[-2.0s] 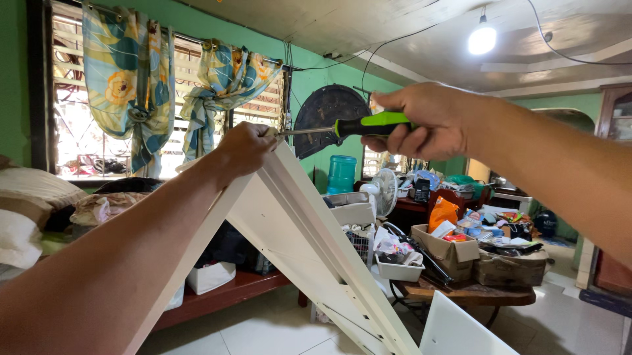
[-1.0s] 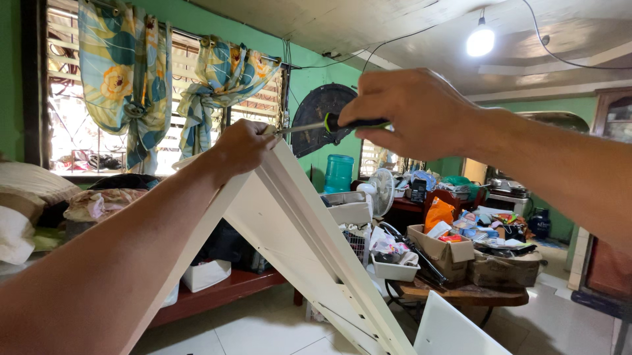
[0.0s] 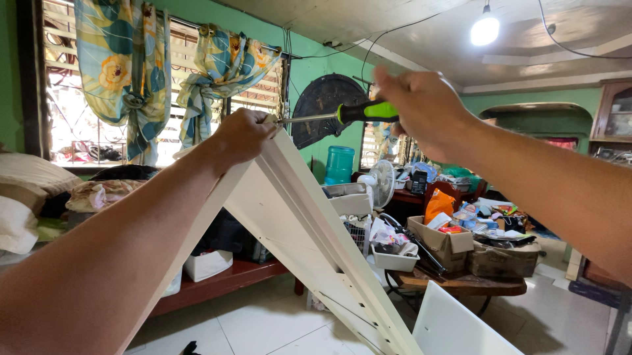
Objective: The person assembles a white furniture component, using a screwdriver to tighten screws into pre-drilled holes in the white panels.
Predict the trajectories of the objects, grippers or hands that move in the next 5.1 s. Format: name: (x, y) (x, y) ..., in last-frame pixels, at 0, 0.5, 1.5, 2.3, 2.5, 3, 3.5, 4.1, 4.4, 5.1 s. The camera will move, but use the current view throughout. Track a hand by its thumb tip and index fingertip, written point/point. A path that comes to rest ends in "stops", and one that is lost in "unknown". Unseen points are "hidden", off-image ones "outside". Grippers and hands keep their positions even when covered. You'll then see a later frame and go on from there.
green and black screwdriver: (350, 113) (344, 113) (302, 95) (276, 88) (277, 87) (286, 88) (305, 73) (333, 80) (367, 117) (364, 165)
white furniture panel assembly: (288, 233) (287, 234) (294, 227) (288, 227) (288, 227) (288, 224) (305, 222) (307, 221) (302, 224) (301, 223)
left hand: (274, 125)/(269, 139) (273, 127)/(268, 139) (280, 127)/(275, 126) (280, 162)/(275, 129) (278, 165)/(257, 135) (276, 164)/(255, 161) (300, 155)/(279, 152) (302, 156)/(283, 150) (298, 155)/(280, 151) (297, 157)/(279, 156)
right hand: (375, 82)/(375, 102) (370, 126)/(369, 92) (291, 120)/(299, 124) (281, 117)/(295, 112) (282, 117)/(297, 112) (291, 120)/(309, 111) (313, 104)/(328, 98) (327, 106)/(335, 112) (372, 125)/(390, 149) (373, 173)/(377, 192)

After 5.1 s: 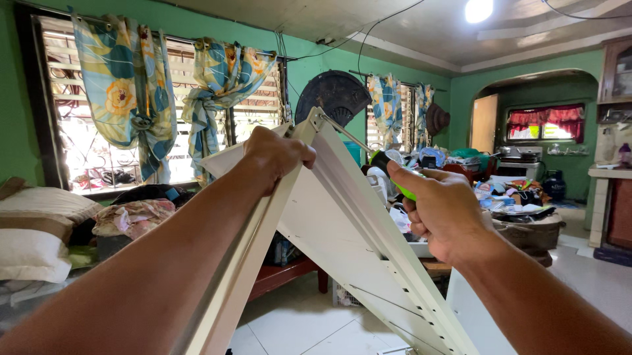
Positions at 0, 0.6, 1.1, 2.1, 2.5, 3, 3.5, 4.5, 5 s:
green and black screwdriver: (382, 162) (374, 173) (392, 148) (416, 159) (421, 163) (421, 167) (420, 166) (417, 167) (409, 185)
white furniture panel assembly: (324, 227) (322, 229) (326, 231) (333, 244) (337, 249) stops
left hand: (312, 163)/(294, 164) (315, 164)/(294, 166) (321, 159)/(297, 162) (331, 150)/(323, 123) (330, 166)/(331, 123) (331, 167)/(333, 122) (336, 160)/(331, 120) (330, 162)/(331, 119) (329, 162)/(331, 120)
right hand: (392, 169)/(398, 187) (391, 173)/(389, 203) (419, 142)/(424, 158) (441, 166)/(444, 158) (460, 163)/(455, 164) (463, 177)/(463, 170) (456, 182)/(462, 168) (447, 179)/(456, 166) (419, 208)/(419, 214)

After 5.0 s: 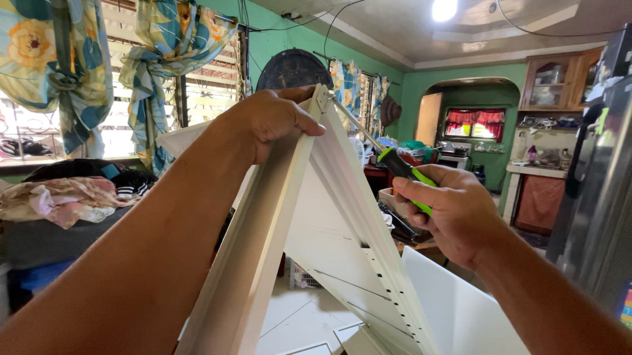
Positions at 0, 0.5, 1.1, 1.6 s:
green and black screwdriver: (393, 161) (396, 145) (358, 110) (355, 111)
left hand: (319, 132)/(320, 90) (328, 122)/(308, 97) (337, 129)/(313, 110) (311, 45)/(297, 48)
right hand: (401, 182)/(399, 188) (393, 165)/(395, 167) (340, 141)/(351, 128) (334, 142)/(349, 130)

